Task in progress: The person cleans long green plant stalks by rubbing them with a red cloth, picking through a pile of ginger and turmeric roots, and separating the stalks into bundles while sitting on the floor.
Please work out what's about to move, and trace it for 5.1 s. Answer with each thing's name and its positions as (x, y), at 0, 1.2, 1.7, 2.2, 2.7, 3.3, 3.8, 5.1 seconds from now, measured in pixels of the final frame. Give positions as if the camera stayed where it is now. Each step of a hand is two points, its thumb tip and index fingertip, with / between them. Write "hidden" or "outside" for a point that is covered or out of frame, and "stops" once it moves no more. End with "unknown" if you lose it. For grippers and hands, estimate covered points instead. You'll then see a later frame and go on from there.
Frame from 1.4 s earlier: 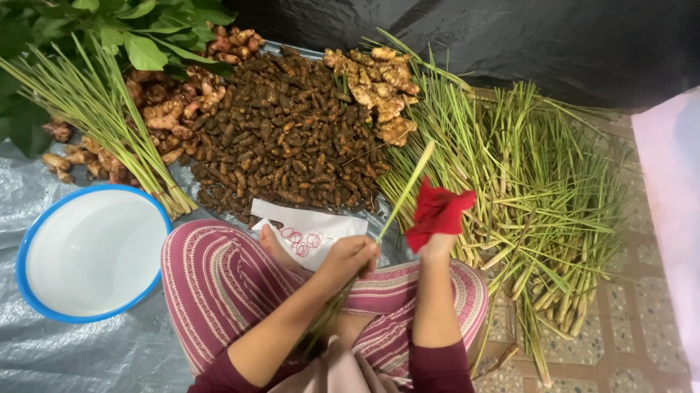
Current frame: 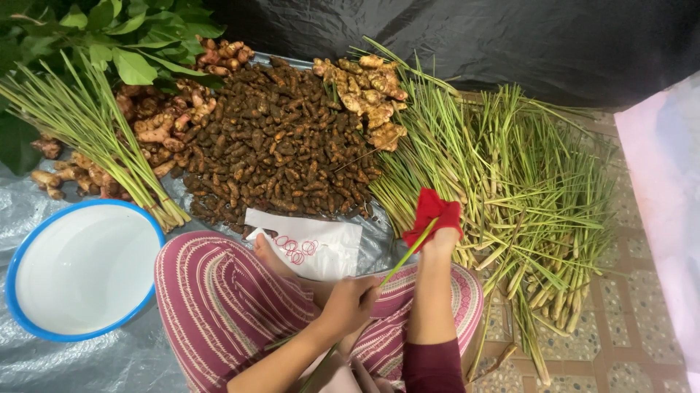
red cloth: (434, 217) (420, 216) (432, 218) (413, 221) (406, 223) (439, 222) (467, 225) (395, 233)
lemongrass stalk: (375, 290) (371, 286) (379, 291) (356, 251) (369, 273) (379, 283) (362, 273) (438, 140)
left hand: (374, 288)/(365, 301) (378, 278)/(372, 285) (382, 289)/(374, 298) (365, 250)/(365, 255) (377, 267)/(371, 271) (392, 281)/(384, 282) (372, 275)/(370, 277) (376, 243)/(375, 239)
right hand: (453, 202)/(440, 201) (426, 198)/(424, 203) (447, 200)/(437, 199) (459, 198)/(439, 205) (446, 214)/(423, 217) (464, 206)/(443, 211) (487, 208)/(476, 216) (383, 233)/(380, 243)

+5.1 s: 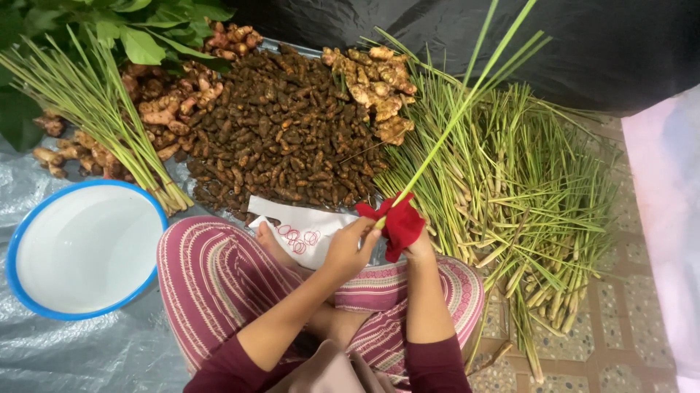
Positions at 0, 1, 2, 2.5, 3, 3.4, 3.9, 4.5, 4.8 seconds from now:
red cloth: (398, 224) (418, 213) (382, 218) (430, 212) (454, 209) (458, 205) (458, 212) (441, 216) (439, 217)
lemongrass stalk: (448, 131) (420, 202) (400, 181) (402, 224) (390, 244) (384, 252) (335, 172) (235, 199) (262, 222)
left hand: (380, 232)/(379, 228) (354, 270)/(362, 287) (358, 248)/(358, 256) (334, 288)/(330, 301) (312, 307)/(306, 321) (304, 310)/(300, 324) (267, 273)/(285, 273) (331, 242)/(332, 236) (354, 243)/(351, 236)
right hand: (386, 224)/(382, 234) (404, 196)/(401, 211) (424, 188)/(388, 195) (458, 188)/(431, 188) (477, 192)/(462, 189) (482, 192)/(477, 194) (466, 197)/(469, 214) (457, 199)/(452, 207) (454, 199)/(447, 205)

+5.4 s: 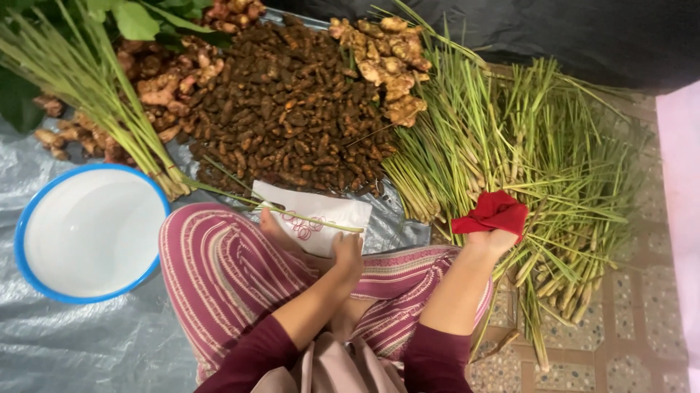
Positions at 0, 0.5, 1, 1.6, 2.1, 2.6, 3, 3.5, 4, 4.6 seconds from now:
red cloth: (492, 215) (512, 230) (490, 219) (485, 214) (486, 215) (486, 215) (487, 215) (498, 216) (482, 212) (403, 224)
lemongrass stalk: hidden hidden hidden hidden hidden hidden hidden (479, 159) (493, 132) (403, 215)
left hand: (352, 224)/(340, 221) (403, 211)/(410, 206) (422, 209)/(430, 198) (430, 197)/(438, 194) (437, 200)/(441, 196) (434, 199)/(437, 193) (444, 191)/(445, 189) (526, 189)/(530, 192) (545, 64)/(565, 56) (475, 160)/(490, 158)
right hand: (520, 203)/(509, 205) (540, 228)/(532, 226) (514, 212)/(510, 214) (509, 206)/(506, 207) (507, 207)/(503, 210) (505, 205)/(499, 210) (506, 204)/(501, 209) (507, 201)/(505, 203) (500, 193)/(490, 212) (447, 194)/(426, 213)

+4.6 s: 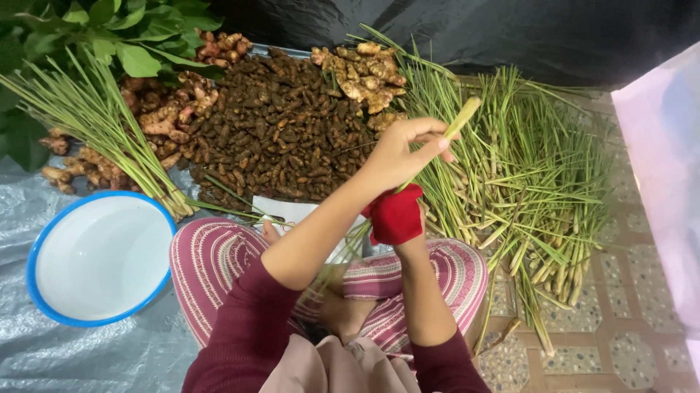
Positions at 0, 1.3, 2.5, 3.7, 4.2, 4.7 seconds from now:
red cloth: (395, 215) (429, 208) (435, 181) (404, 192) (429, 191) (452, 185)
lemongrass stalk: (392, 196) (397, 239) (385, 241) (378, 197) (396, 239) (400, 251)
left hand: (445, 142)/(458, 139) (399, 243)/(391, 250) (387, 236)/(396, 248) (392, 199)/(396, 200) (405, 229)/(405, 238) (408, 245)/(402, 254)
right hand: (430, 184)/(414, 203) (451, 186)/(431, 192) (443, 155)/(442, 176) (441, 176)/(418, 183) (447, 167)/(425, 176) (470, 162)/(444, 177)

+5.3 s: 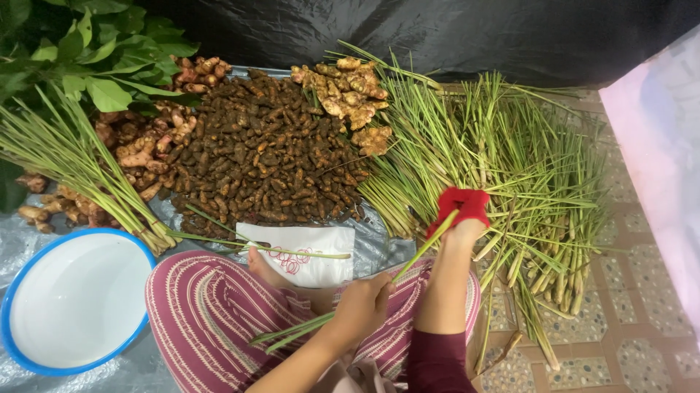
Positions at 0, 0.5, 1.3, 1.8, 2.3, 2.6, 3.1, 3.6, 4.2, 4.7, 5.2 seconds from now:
red cloth: (460, 209) (442, 212) (410, 213) (437, 212) (435, 213) (377, 222) (404, 215) (417, 214) (427, 213) (374, 222) (410, 213)
lemongrass stalk: (383, 289) (384, 242) (380, 273) (391, 289) (366, 268) (356, 245) (369, 274) (377, 288) (354, 279) (350, 253) (361, 283)
left hand: (389, 283)/(382, 300) (386, 240)/(396, 245) (387, 265)/(386, 272) (400, 280)/(391, 297) (377, 268)/(378, 271) (366, 246)/(368, 249) (376, 270)/(375, 277) (384, 281)/(375, 293) (359, 277)/(365, 280) (360, 247)/(354, 250) (375, 277)/(370, 277)
right hand: (471, 191)/(459, 193) (484, 194)/(461, 210) (426, 189)/(406, 196) (463, 190)/(447, 202) (472, 187)/(435, 189) (433, 190)/(407, 198) (420, 186)/(411, 202) (419, 193)/(429, 215) (445, 189)/(444, 200) (398, 202)/(393, 205) (433, 193)/(405, 202)

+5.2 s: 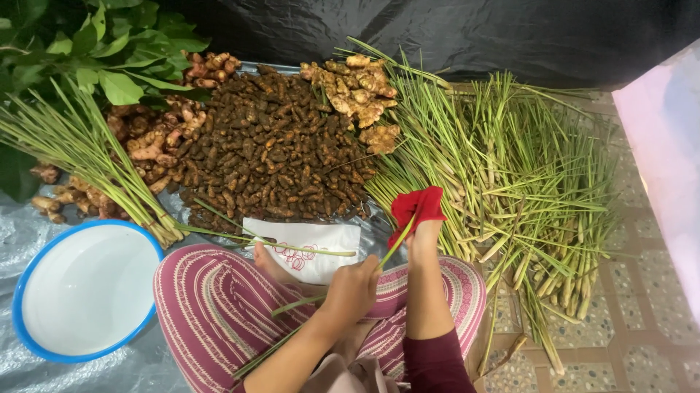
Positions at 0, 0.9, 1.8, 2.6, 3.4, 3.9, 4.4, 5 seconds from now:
red cloth: (417, 211) (402, 218) (441, 208) (399, 220) (383, 219) (364, 222) (378, 218) (421, 208)
lemongrass stalk: (365, 279) (348, 243) (367, 276) (291, 105) (173, 135) (402, 127) (394, 179) (408, 224)
left hand: (379, 274)/(375, 274) (356, 240)/(353, 244) (382, 270)/(380, 271) (366, 216)/(371, 198) (313, 200)/(322, 198) (353, 239)/(360, 238) (350, 265)/(358, 269) (342, 307)/(350, 305)
right hand: (440, 191)/(412, 199) (428, 192)/(412, 196) (447, 190)/(442, 198) (423, 192)/(409, 194) (398, 192)/(389, 194) (374, 200)/(367, 201) (378, 197)/(372, 197) (430, 185)/(419, 200)

